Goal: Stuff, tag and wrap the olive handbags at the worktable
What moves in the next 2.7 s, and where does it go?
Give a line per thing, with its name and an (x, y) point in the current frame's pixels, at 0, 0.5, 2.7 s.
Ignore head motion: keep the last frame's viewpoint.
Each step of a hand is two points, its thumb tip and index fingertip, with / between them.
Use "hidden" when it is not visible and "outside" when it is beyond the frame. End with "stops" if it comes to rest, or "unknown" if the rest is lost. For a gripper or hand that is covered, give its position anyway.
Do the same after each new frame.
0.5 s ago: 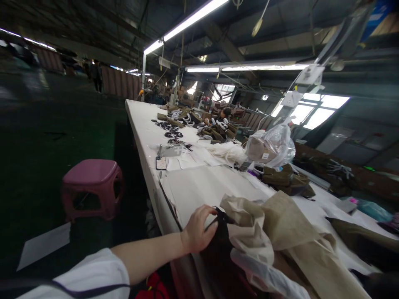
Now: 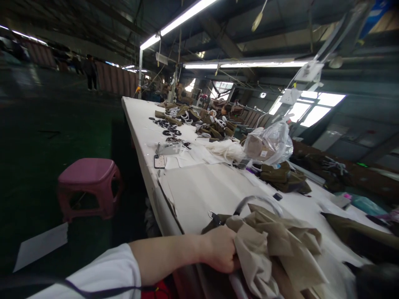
olive handbag with wrapped handles and charm: (248, 271) (255, 277) (251, 277)

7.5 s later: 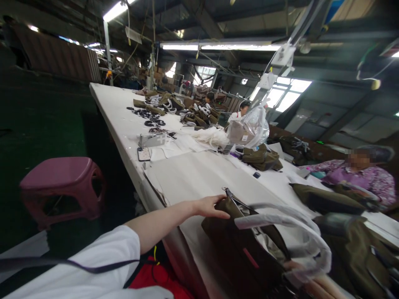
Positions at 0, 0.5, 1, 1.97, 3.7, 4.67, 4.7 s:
olive handbag with wrapped handles and charm: (256, 253) (245, 256) (254, 267) (232, 247) (245, 250) stops
left hand: (228, 219)/(228, 200) (230, 209)/(229, 215) (231, 199)/(227, 207) unknown

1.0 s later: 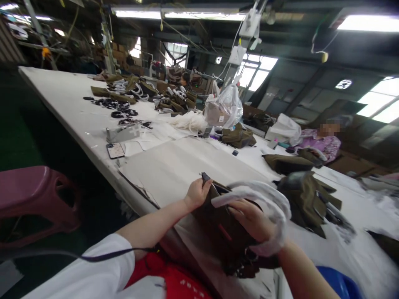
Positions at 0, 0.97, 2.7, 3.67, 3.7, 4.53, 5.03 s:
olive handbag with wrapped handles and charm: (231, 234) (214, 221) (224, 222) (222, 220) (223, 220) (225, 214) (227, 213)
right hand: (239, 211)/(229, 204) (261, 223)/(255, 217) (278, 238)/(271, 233) (275, 249)/(264, 239) (268, 247)/(262, 237) (315, 274)/(314, 267) (334, 259)/(333, 256)

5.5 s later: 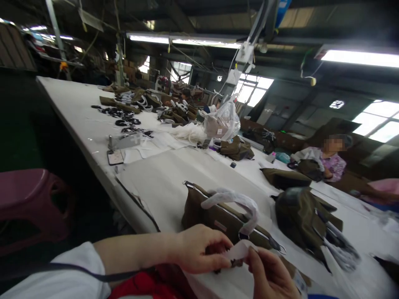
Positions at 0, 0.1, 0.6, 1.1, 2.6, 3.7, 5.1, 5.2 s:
olive handbag with wrapped handles and charm: (221, 226) (221, 226) (221, 226) (222, 239) (223, 240) (223, 253) (215, 221) (213, 221)
white strip with serrated edge: (236, 252) (219, 256) (211, 261) (233, 234) (245, 211) (254, 195) (240, 179) (237, 178)
left hand: (231, 262)/(235, 257) (229, 253)/(226, 265) (219, 262)/(217, 270) (243, 218)/(242, 215) (255, 197)/(238, 207) (258, 206)/(252, 213) (226, 198)/(225, 179) (217, 194)/(213, 180)
right hand: (249, 253)/(252, 253) (242, 247)/(245, 244) (244, 238)/(241, 235) (240, 198)/(234, 204) (255, 199)/(249, 195) (262, 183)/(256, 186) (253, 284)/(250, 279) (251, 280)/(248, 276)

